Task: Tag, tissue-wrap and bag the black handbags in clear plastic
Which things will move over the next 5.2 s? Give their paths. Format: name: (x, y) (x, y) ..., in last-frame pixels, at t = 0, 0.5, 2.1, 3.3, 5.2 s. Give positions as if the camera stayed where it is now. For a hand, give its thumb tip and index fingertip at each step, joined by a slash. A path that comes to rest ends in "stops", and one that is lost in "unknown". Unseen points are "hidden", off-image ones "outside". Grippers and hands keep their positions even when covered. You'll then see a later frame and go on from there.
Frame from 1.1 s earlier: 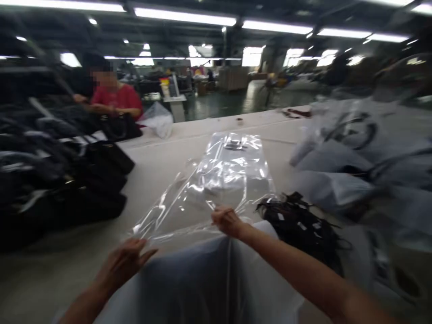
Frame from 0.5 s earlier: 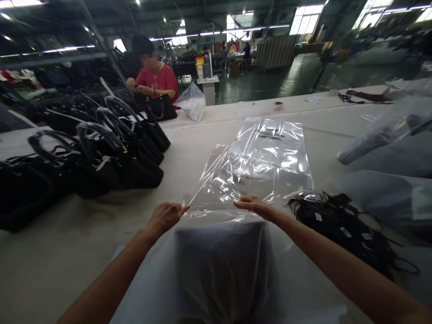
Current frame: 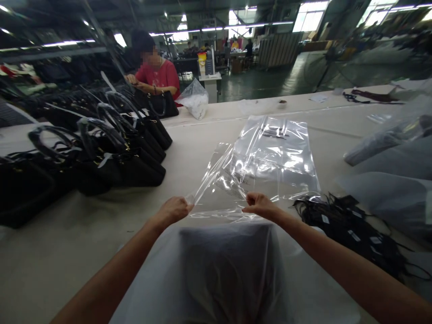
clear plastic bag: (219, 184) (216, 184) (229, 189) (226, 204) (228, 222)
tissue-wrapped black handbag: (229, 272) (229, 272) (229, 272) (231, 265) (234, 304)
left hand: (195, 205)/(188, 215) (176, 204)/(181, 207) (180, 231)/(181, 240) (178, 279)/(181, 275) unknown
right hand: (247, 211)/(255, 207) (250, 203)/(250, 202) (276, 231)/(271, 234) (290, 264)/(288, 257) (347, 322)/(340, 305)

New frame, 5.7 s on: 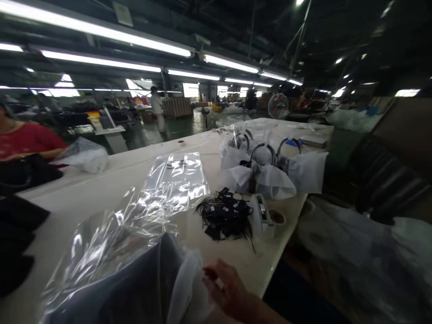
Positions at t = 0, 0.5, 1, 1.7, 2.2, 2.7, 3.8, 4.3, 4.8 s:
clear plastic bag: (108, 257) (108, 257) (116, 257) (111, 259) (115, 258) (117, 254) (114, 255) (111, 255) (111, 254)
white paper sheet: outside (179, 307) (244, 287) outside outside outside outside (157, 307) (141, 309)
right hand: (206, 288)/(201, 274) (212, 321)/(208, 306) (263, 281)/(264, 275) (269, 320)/(274, 313) outside outside/(246, 322) (189, 304)/(188, 299) outside/(177, 309) unknown

